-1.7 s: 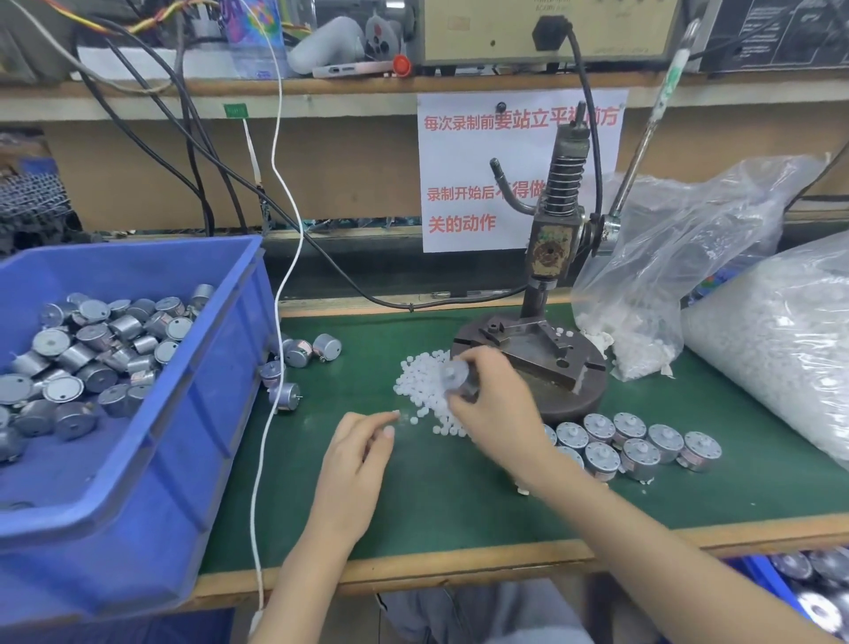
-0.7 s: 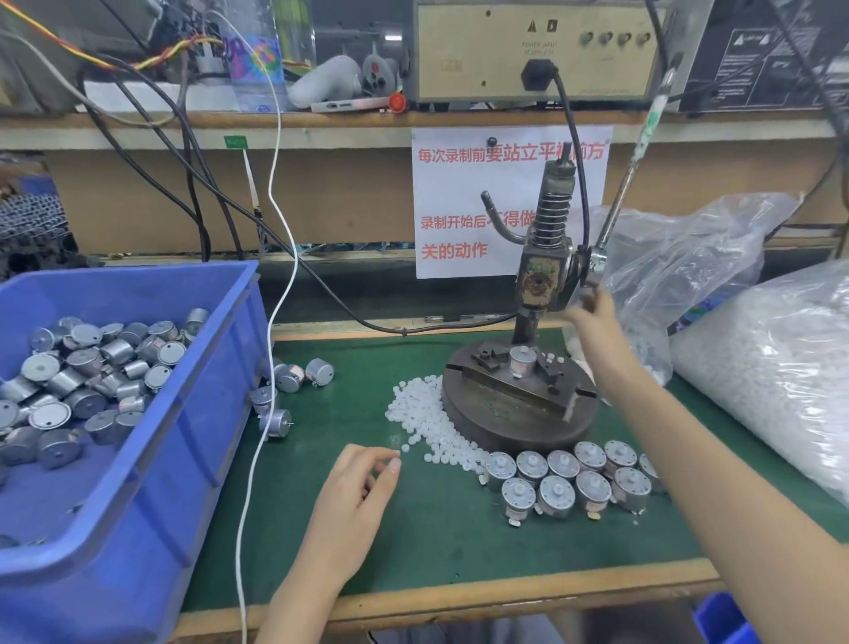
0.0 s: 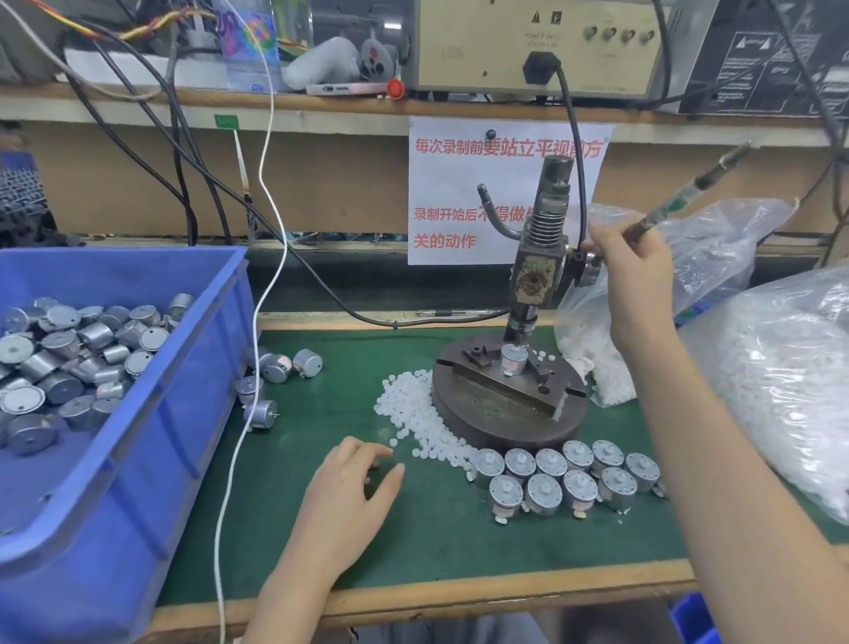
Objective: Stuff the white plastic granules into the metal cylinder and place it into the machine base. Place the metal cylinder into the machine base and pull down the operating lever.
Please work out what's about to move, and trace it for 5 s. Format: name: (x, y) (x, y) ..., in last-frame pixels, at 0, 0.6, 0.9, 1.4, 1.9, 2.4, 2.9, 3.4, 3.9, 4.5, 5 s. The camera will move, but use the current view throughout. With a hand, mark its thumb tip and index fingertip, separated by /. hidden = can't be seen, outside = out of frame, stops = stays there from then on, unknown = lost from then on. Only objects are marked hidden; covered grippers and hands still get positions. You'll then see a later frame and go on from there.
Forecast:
small metal cylinder: (513, 359) (513, 358) (513, 359) (623, 452) (658, 500) stops
small metal cylinder: (261, 413) (261, 413) (261, 413) (261, 413) (261, 413) (261, 413) (261, 413) (282, 408) (399, 433) (388, 443) (371, 451)
metal press lever with green tape: (670, 206) (641, 150) stops
left hand: (400, 461)/(398, 451) (399, 469)/(398, 435) (409, 471)/(413, 433) (404, 463)/(416, 426) (407, 464)/(412, 445) (392, 461)/(389, 461) unknown
right hand: (590, 224)/(606, 244) (514, 354)/(534, 334) (497, 359)/(510, 342) (590, 446)/(607, 424) (634, 501)/(656, 464) (462, 476)/(453, 440) (279, 422)/(285, 391) (283, 406)/(289, 373) (376, 435)/(378, 414) (380, 435)/(382, 401) (364, 451)/(364, 404)

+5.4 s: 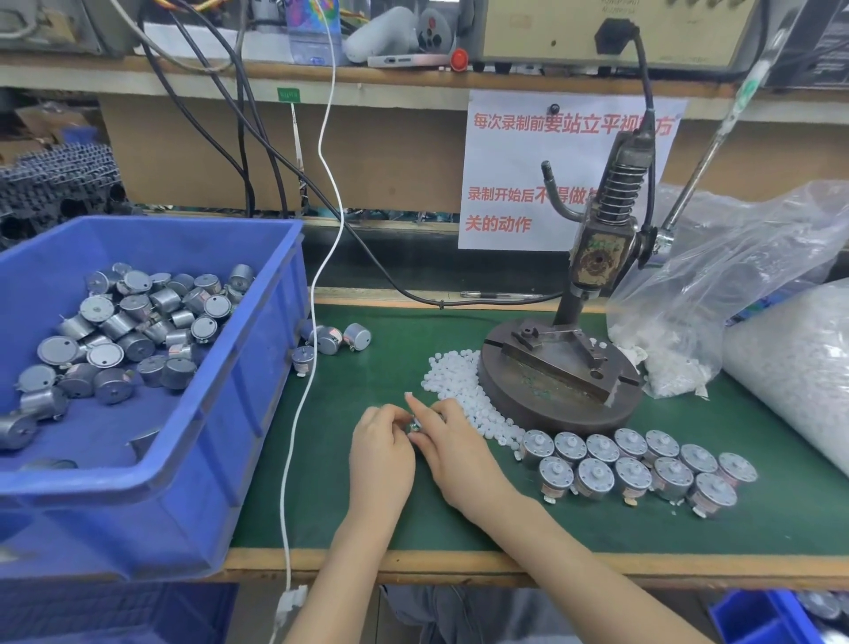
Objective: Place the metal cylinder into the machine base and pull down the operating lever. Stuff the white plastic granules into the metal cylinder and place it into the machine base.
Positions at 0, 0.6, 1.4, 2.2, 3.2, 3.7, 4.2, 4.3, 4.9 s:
small metal cylinder: (417, 425) (462, 406) (563, 346) (567, 341) (567, 341) (567, 341) (558, 347) (560, 357) (585, 510)
metal press lever with green tape: (724, 130) (724, 130) (724, 130) (724, 130) (740, 201) (729, 125) stops
left hand: (384, 423)/(408, 420) (441, 433)/(436, 407) (426, 425)/(435, 424) (426, 427)/(433, 411) (443, 432)/(450, 410) (439, 427)/(439, 406) (444, 432)/(444, 427) (445, 434)/(445, 428) (445, 433)/(443, 434)
right hand: (408, 427)/(403, 383) (441, 408)/(455, 388) (544, 342)/(556, 319) (666, 283)/(704, 265) (671, 218)/(688, 225) (617, 309)/(646, 273) (548, 347)/(557, 333) (545, 360)/(555, 342) (562, 520)/(567, 490)

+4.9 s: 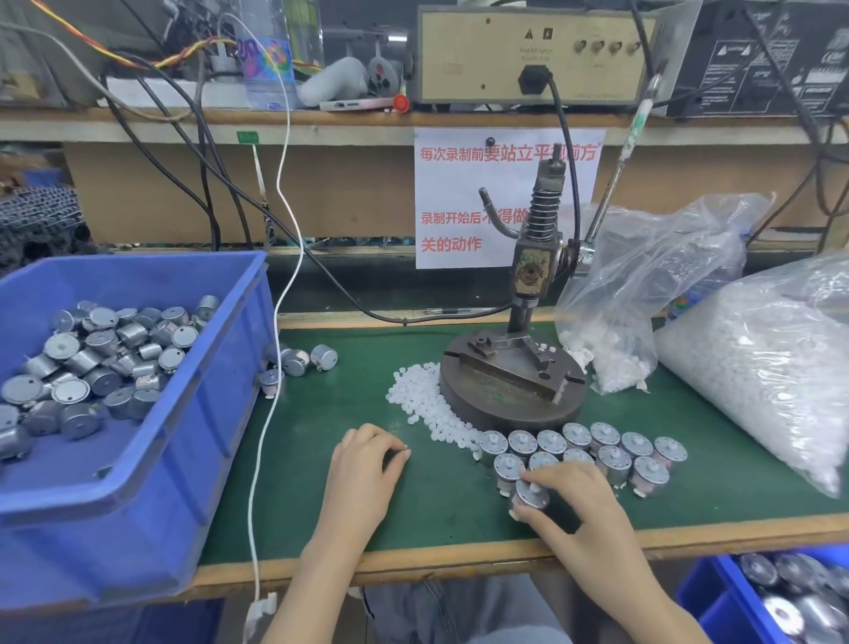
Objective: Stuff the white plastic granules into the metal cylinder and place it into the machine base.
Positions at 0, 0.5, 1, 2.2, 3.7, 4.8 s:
small metal cylinder: (324, 357) (324, 357) (324, 357) (406, 399) hidden (404, 433)
left hand: (407, 441)/(406, 443) (406, 440)/(405, 446) (388, 438)/(388, 420) (376, 424)/(388, 428) (375, 428)/(385, 438) (413, 453)/(410, 424)
right hand: (514, 510)/(516, 482) (485, 466)/(486, 438) (329, 385)/(327, 357) (385, 403)/(396, 379) (389, 436)/(387, 395) (400, 430)/(396, 389)

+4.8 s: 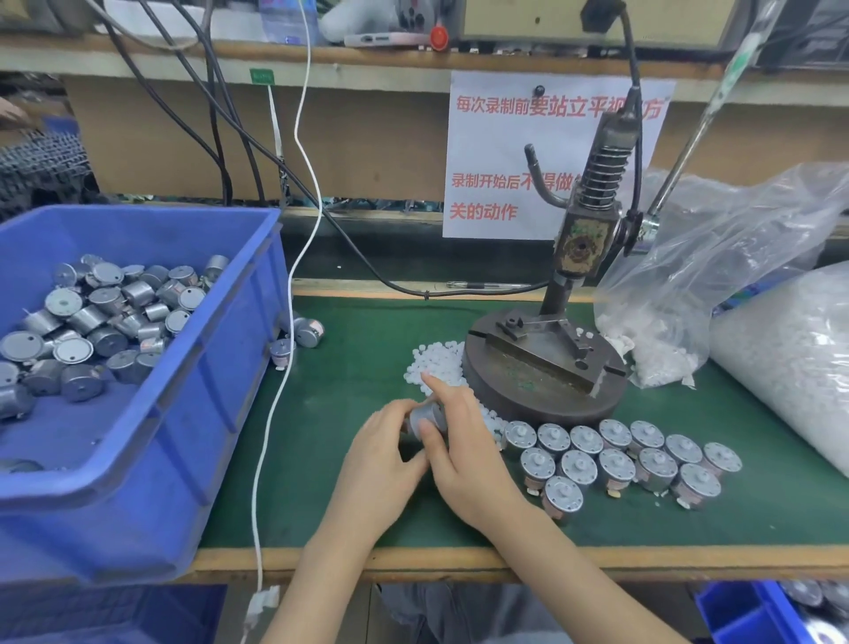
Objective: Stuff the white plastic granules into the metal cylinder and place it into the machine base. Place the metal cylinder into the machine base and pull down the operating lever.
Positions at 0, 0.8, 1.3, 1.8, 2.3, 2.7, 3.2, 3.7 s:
small metal cylinder: (424, 421) (427, 424) (553, 332) (551, 332) (551, 332) (551, 332) (551, 332) (546, 351)
metal press lever with green tape: (708, 113) (708, 113) (708, 113) (708, 113) (716, 105) (742, 174) (714, 108) (714, 108)
left hand: (433, 442)/(431, 411) (450, 441)/(431, 422) (444, 436)/(433, 425) (426, 436)/(430, 433) (431, 433)/(432, 430) (437, 415)/(435, 388) (437, 397)/(438, 386) (442, 405)/(438, 396)
right hand: (420, 417)/(418, 371) (426, 436)/(418, 387) (542, 332)/(559, 316) (552, 308)/(581, 290) (662, 168)/(683, 139) (675, 175)/(699, 188) (572, 326)/(578, 312) (535, 357)/(542, 331)

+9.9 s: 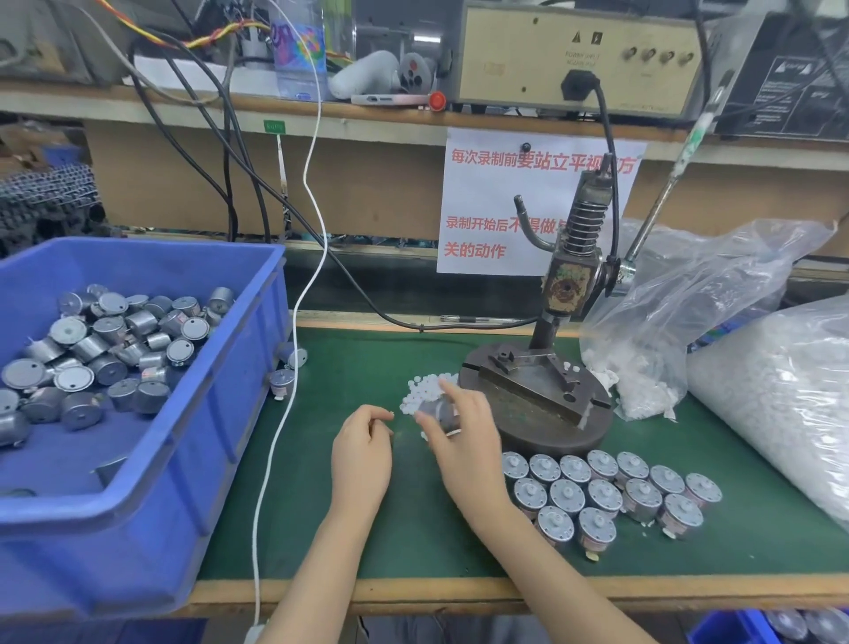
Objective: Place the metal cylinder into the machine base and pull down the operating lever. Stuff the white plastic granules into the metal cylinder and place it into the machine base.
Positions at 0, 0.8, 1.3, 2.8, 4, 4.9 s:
small metal cylinder: (440, 416) (542, 371) (539, 361) (542, 365) (633, 526) (633, 528)
left hand: (376, 429)/(396, 421) (378, 426)/(398, 424) (379, 429)/(400, 425) (380, 432)/(405, 430) (381, 434)/(405, 432) (363, 443)/(377, 430)
right hand: (419, 408)/(433, 375) (522, 371)/(550, 369) (515, 356)/(560, 348) (602, 330)/(615, 308) (614, 537)/(621, 491) (427, 437)/(416, 419)

